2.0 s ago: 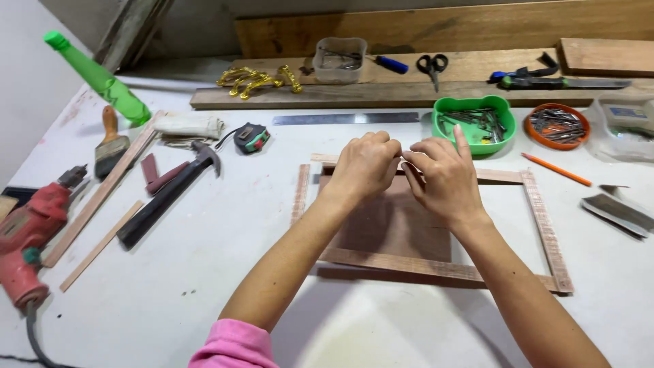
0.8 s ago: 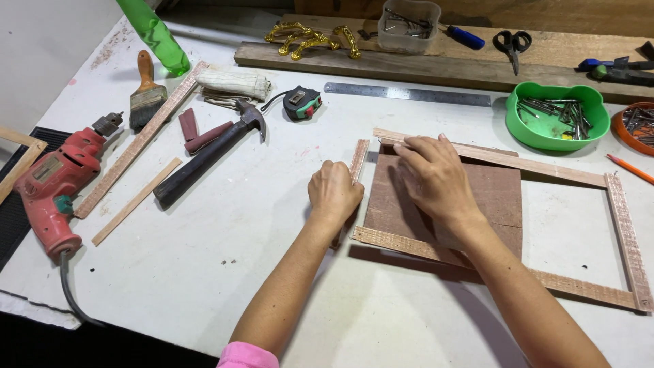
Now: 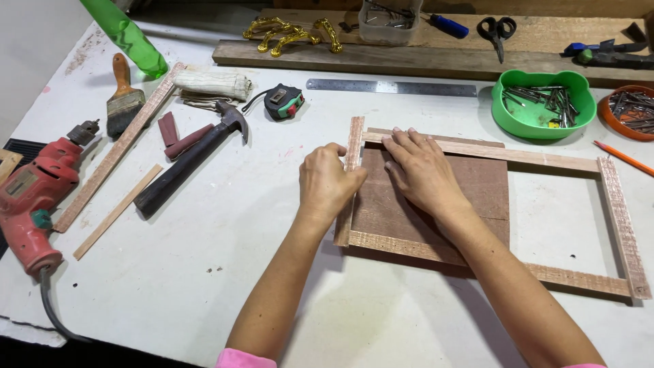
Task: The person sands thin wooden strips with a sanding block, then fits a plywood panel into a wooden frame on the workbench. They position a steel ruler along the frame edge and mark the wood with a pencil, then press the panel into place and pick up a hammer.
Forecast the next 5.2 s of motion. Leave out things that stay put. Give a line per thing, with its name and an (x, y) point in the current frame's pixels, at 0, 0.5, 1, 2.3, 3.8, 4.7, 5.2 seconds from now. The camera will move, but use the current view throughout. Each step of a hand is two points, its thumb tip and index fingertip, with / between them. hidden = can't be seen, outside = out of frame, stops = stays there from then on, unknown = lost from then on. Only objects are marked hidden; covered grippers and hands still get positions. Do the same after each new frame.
short wooden strip: (349, 181) (360, 190) (361, 190) (357, 176) stops
left hand: (356, 173)/(340, 155) (367, 185)/(353, 174) (367, 180)/(351, 169) (586, 200)/(592, 187) (645, 104)/(652, 100) outside outside
right hand: (387, 166)/(387, 141) (391, 165)/(390, 145) (392, 164)/(391, 144) (594, 208)/(604, 183) outside outside outside

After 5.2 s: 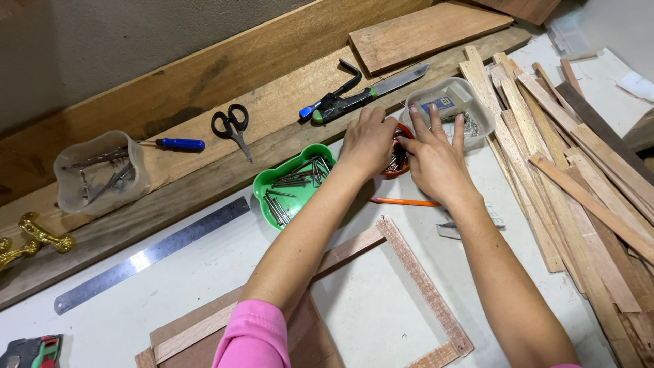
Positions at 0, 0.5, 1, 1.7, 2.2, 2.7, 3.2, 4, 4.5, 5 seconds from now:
short wooden strip: (146, 360) (146, 360) (146, 360) (146, 360) (146, 360) outside outside outside outside outside
three-sided wooden frame: (307, 325) (307, 325) (307, 325) (307, 325) (307, 325) (308, 347) (303, 365) outside outside outside
small metal nail: hidden (380, 151) (296, 237) outside outside hidden hidden hidden hidden outside
left hand: (392, 143)/(392, 131) (379, 154)/(375, 150) (293, 238)/(289, 234) outside outside outside/(120, 348) outside/(132, 344) (141, 367)/(132, 344) outside outside
right hand: (414, 157)/(399, 143) (387, 163)/(386, 154) (300, 241)/(305, 233) outside outside outside outside outside outside outside

